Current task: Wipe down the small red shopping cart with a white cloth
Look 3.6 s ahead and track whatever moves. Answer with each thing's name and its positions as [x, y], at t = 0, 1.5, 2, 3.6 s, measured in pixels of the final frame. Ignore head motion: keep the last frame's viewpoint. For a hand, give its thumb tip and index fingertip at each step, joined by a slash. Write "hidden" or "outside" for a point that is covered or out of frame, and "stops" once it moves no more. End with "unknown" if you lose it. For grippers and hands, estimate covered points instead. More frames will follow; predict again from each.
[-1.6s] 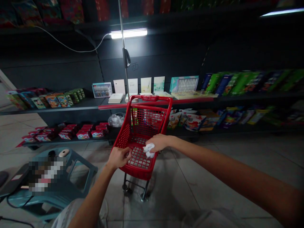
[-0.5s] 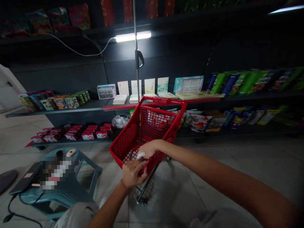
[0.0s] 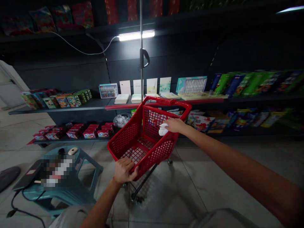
small red shopping cart: [148, 138] [172, 130] stops
white cloth: [163, 129] [155, 134] [178, 130] hidden
left hand: [136, 165]/[133, 170] [137, 150]/[136, 146] [137, 148]/[137, 143] [138, 148]/[138, 140]
right hand: [161, 122]/[163, 119] [157, 140]/[155, 133] [180, 135]/[179, 128] unknown

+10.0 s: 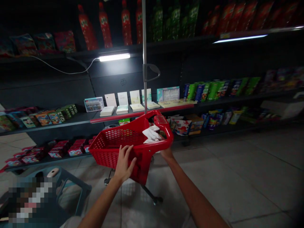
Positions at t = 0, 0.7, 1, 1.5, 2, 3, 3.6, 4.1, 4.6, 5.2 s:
small red shopping cart: [132, 146] [124, 147] [122, 148] [126, 149] [130, 148] [130, 148] [128, 149] [128, 149] [130, 150] [121, 149]
white cloth: [152, 134] [137, 140] [134, 142] [138, 139] [137, 142] [166, 134] [147, 141] [158, 127] [161, 131] [152, 136]
left hand: [134, 157]/[133, 146] [120, 153]/[121, 154] [112, 151]/[114, 155] [109, 150]/[109, 157] [109, 149]/[113, 154] [109, 149]/[114, 151] [109, 148]/[108, 154] unknown
right hand: [154, 140]/[153, 134] [137, 148]/[136, 141] [134, 145]/[133, 140] [141, 140]/[141, 137] [137, 145]/[136, 138] [172, 145]/[168, 135] [151, 148]/[144, 142] [159, 131]/[157, 127] [157, 134]/[154, 130] [157, 127]/[154, 132]

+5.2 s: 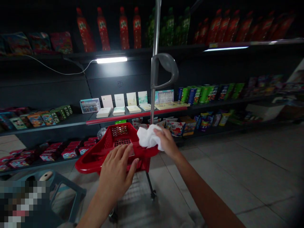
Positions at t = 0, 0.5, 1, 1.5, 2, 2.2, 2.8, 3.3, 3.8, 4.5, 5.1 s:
small red shopping cart: [120, 149] [113, 150] [104, 151] [105, 149] [111, 151] [113, 149] [118, 148] [120, 146] [122, 143] [124, 142] [123, 141]
white cloth: [149, 136] [144, 127] [132, 141] [113, 155] [119, 150] [121, 148] [141, 141] [151, 140] [155, 139] [112, 146] [116, 156]
left hand: [138, 162]/[137, 145] [144, 164]/[143, 156] [120, 163]/[122, 161] [77, 168]/[90, 164] [71, 164]/[73, 155] [100, 166]/[101, 158] [107, 159]/[109, 147] [103, 154]/[106, 145] [98, 149]/[100, 139] [102, 149]/[107, 140] [104, 148]/[107, 141]
right hand: [154, 128]/[151, 132] [153, 121]/[145, 119] [140, 138]/[134, 133] [117, 155]/[112, 147] [123, 151]/[119, 144] [123, 150]/[120, 144] [143, 142]/[140, 136] [154, 139]/[152, 134] [157, 139]/[158, 135] [113, 155]/[109, 148] [121, 160]/[117, 157]

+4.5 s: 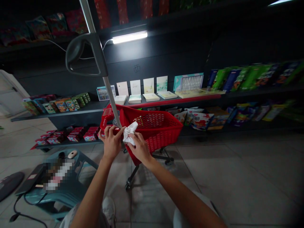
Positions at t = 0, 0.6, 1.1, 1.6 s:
white cloth: [130, 133] [133, 144] [172, 131] hidden
left hand: [120, 136]/[125, 127] [122, 135]/[124, 128] [123, 135]/[125, 128] [127, 133]/[127, 128]
right hand: [130, 143]/[127, 135] [137, 148]/[133, 145] [171, 131]/[172, 128] unknown

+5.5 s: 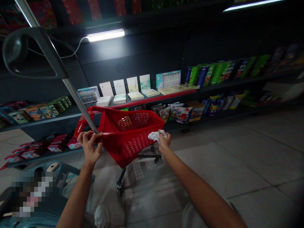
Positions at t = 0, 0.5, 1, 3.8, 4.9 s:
small red shopping cart: [123, 133] [120, 133] [117, 132] [115, 140] [134, 148]
white cloth: [156, 135] [160, 122] [150, 131] [158, 138] [153, 135]
left hand: [102, 140]/[102, 134] [98, 139]/[96, 134] [100, 140]/[89, 131] [117, 150]/[115, 155] [116, 153]/[119, 145]
right hand: [160, 132]/[163, 131] [161, 129]/[157, 124] [154, 136]/[148, 132] [160, 131]/[159, 130] [152, 135]/[149, 128]

